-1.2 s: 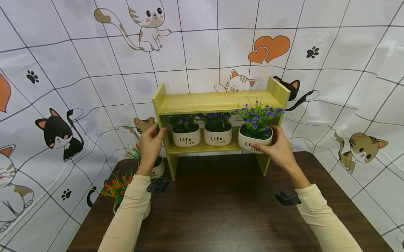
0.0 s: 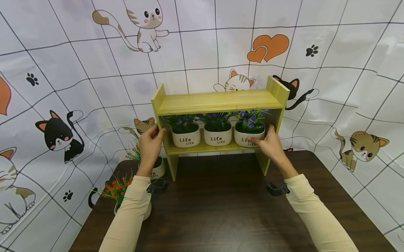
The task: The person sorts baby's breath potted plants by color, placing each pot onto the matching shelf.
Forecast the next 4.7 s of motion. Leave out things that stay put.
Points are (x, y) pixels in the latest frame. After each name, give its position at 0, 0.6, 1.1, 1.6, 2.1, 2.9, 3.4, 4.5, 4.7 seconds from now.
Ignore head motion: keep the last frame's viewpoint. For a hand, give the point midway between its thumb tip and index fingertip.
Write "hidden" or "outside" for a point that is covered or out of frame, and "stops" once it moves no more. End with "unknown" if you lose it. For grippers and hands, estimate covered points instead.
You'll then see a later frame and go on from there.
left hand: (161, 126) (161, 126) (161, 126) (161, 126) (161, 126) (162, 126) (151, 129) (95, 161) (98, 171)
right hand: (255, 129) (256, 128) (257, 129) (257, 126) (278, 120) (271, 125) stops

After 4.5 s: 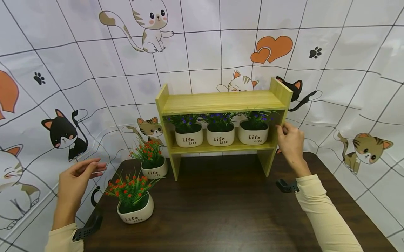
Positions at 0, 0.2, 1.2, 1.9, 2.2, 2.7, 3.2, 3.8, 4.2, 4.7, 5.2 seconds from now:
white pot with orange flowers: (134, 201) (134, 201) (134, 201) (135, 201) (135, 200) (138, 192) (146, 180) (164, 164) (175, 151) (191, 134) (215, 116)
left hand: (99, 159) (101, 170) (119, 204) (127, 204) (129, 203) (131, 196) (139, 185) (158, 170) (167, 157) (182, 142) (205, 124)

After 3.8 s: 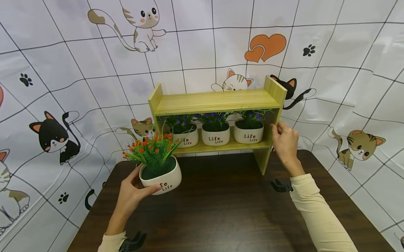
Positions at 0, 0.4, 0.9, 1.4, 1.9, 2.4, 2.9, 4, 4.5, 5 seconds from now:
white pot with orange flowers: (158, 166) (170, 152) (185, 135) (208, 116) (224, 93) (229, 74) (236, 71) (233, 79) stops
left hand: (152, 172) (162, 158) (176, 143) (199, 125) (214, 101) (220, 82) (226, 78) (224, 87) (217, 80) (208, 76)

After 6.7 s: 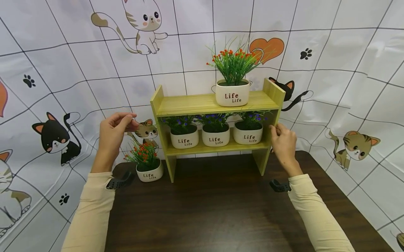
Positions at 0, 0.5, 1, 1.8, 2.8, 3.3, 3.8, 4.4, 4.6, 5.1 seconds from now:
white pot with orange flowers: (148, 164) (148, 164) (148, 164) (148, 164) (151, 164) (151, 165) (151, 165) (150, 158) (150, 157) (149, 151)
left hand: (133, 115) (121, 131) (114, 146) (129, 167) (145, 171) (147, 170) (146, 169) (140, 163) (138, 162) (137, 159)

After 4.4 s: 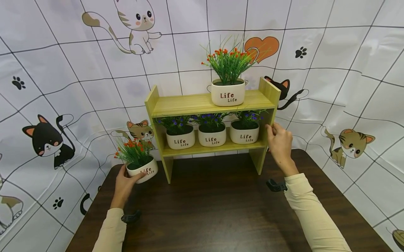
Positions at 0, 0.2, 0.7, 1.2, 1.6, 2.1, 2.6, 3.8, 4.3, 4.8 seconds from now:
white pot with orange flowers: (140, 162) (139, 161) (136, 156) (135, 151) (136, 143) (142, 131) (152, 116) (177, 84) (184, 78) (191, 84)
left hand: (137, 164) (134, 163) (132, 160) (133, 157) (135, 150) (140, 140) (149, 125) (172, 92) (177, 85) (180, 90)

